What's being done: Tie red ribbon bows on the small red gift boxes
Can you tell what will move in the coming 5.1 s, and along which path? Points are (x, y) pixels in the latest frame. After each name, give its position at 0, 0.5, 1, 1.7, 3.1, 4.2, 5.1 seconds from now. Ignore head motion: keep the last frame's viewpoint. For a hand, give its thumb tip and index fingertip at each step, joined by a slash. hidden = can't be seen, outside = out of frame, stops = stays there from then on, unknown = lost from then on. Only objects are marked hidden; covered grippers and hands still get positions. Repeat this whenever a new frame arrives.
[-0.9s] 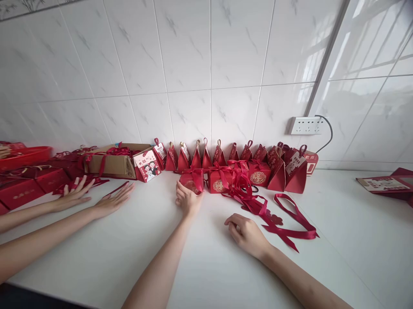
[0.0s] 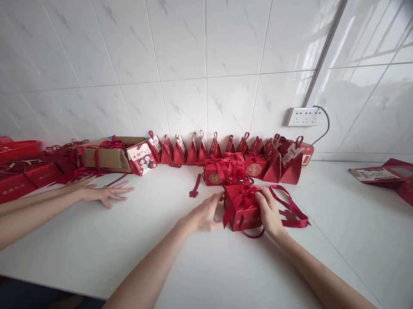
red gift box with gold emblem and cord handles: (243, 209) (240, 209) (237, 212) (238, 220) (237, 218) (239, 218) (236, 227)
red satin ribbon: (244, 195) (241, 195) (238, 199) (238, 198) (239, 198) (239, 200) (241, 211)
small red strip tag with flower-shaped end: (196, 186) (198, 185) (203, 180) (228, 203) (247, 201) hidden hidden
left hand: (223, 221)/(228, 193) (195, 195)/(196, 194) (204, 184)/(203, 181) (237, 208)/(241, 209) (231, 204)/(236, 201) (227, 197)/(225, 189) (221, 196)/(216, 200)
right hand: (256, 191)/(249, 191) (254, 193)/(247, 191) (250, 195)/(242, 192) (246, 203)/(238, 201) (242, 206)/(241, 207) (249, 197)/(248, 201) (251, 193)/(252, 197)

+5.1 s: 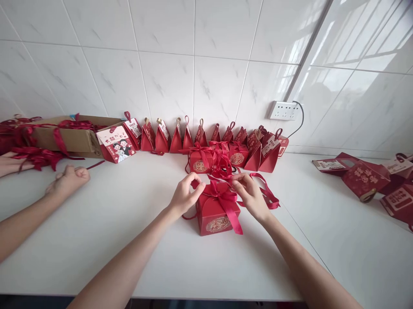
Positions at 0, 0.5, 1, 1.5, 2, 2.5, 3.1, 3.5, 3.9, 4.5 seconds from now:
red gift box with gold emblem and cord handles: (217, 212) (219, 213) (219, 201) (219, 185) (214, 183) (212, 197) (210, 214) (214, 217) (231, 204) (242, 201)
red satin ribbon: (223, 197) (219, 198) (220, 185) (223, 171) hidden hidden (211, 195) (213, 198) (217, 198) (218, 204)
left hand: (204, 183)/(198, 188) (201, 186)/(194, 191) (202, 183)/(196, 189) (143, 166)/(147, 173) unknown
right hand: (232, 180)/(233, 183) (229, 213)/(243, 234) (230, 196)/(234, 202) (264, 174)/(274, 185) unknown

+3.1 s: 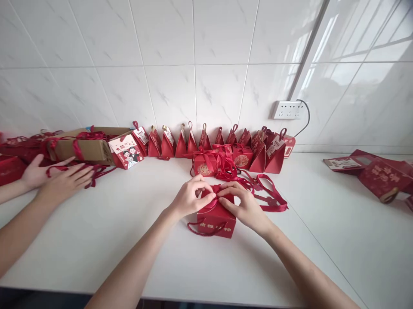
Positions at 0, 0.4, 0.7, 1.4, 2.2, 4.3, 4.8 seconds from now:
red gift box with gold emblem and cord handles: (217, 216) (221, 219) (238, 206) (249, 203) (216, 218) (218, 213) (218, 212)
red satin ribbon: (216, 197) (217, 200) (221, 200) (223, 205) (220, 200) (216, 202) (217, 202)
left hand: (213, 194)/(213, 195) (216, 196)/(219, 201) (217, 197)/(219, 199) (216, 200)/(201, 213) (218, 196)/(212, 198) unknown
right hand: (221, 196)/(217, 197) (223, 193)/(223, 200) (220, 204)/(224, 201) (224, 202)/(222, 197) (220, 203)/(223, 205) stops

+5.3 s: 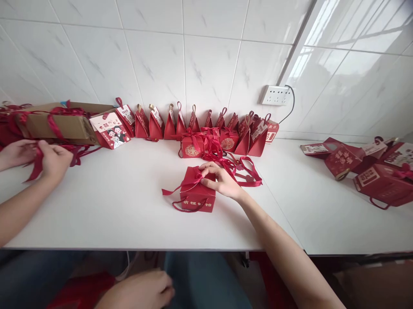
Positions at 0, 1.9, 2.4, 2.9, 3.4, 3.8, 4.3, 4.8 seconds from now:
red gift box with gold emblem and cord handles: (198, 191) (193, 195) (176, 181) (190, 173) (195, 179) (192, 177) (190, 173) (191, 180)
red satin ribbon: (198, 177) (206, 164) (178, 137) (190, 139) (202, 139) (206, 119) (207, 136) (205, 123)
right hand: (200, 181)/(202, 182) (216, 162)/(217, 163) (194, 131)/(193, 148) (184, 135)/(209, 151) (213, 103)/(205, 129) (211, 109)/(217, 110) (206, 116)/(210, 118) (207, 114)/(211, 118)

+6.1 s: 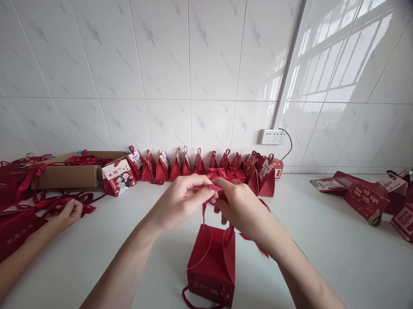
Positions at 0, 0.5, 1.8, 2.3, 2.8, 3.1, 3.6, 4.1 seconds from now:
red gift box with gold emblem and cord handles: (212, 264) (211, 265) (209, 263) (209, 258) outside outside outside outside
red satin ribbon: (214, 192) (213, 196) (214, 234) (216, 236) outside outside outside outside
left hand: (217, 188)/(217, 203) (210, 185)/(211, 201) (161, 219)/(165, 220) (193, 234)/(192, 231) outside outside outside outside
right hand: (219, 199)/(210, 200) (213, 209)/(202, 184) (298, 252)/(306, 226) (248, 243)/(249, 244) (227, 302)/outside (229, 307)/outside (233, 306)/outside outside

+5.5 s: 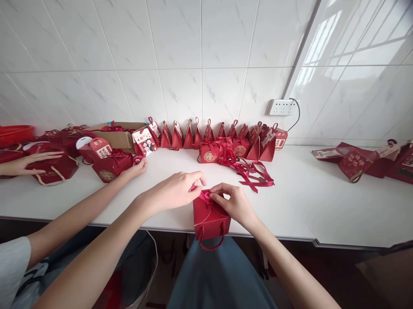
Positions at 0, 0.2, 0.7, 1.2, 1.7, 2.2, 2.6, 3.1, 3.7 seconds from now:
left hand: (199, 187)/(203, 189) (195, 198)/(194, 198) (193, 193)/(185, 200) (196, 193)/(191, 201) (207, 183)/(214, 191) (211, 184)/(209, 186) (204, 197)/(206, 196) (208, 199)/(211, 200) (205, 193)/(208, 204)

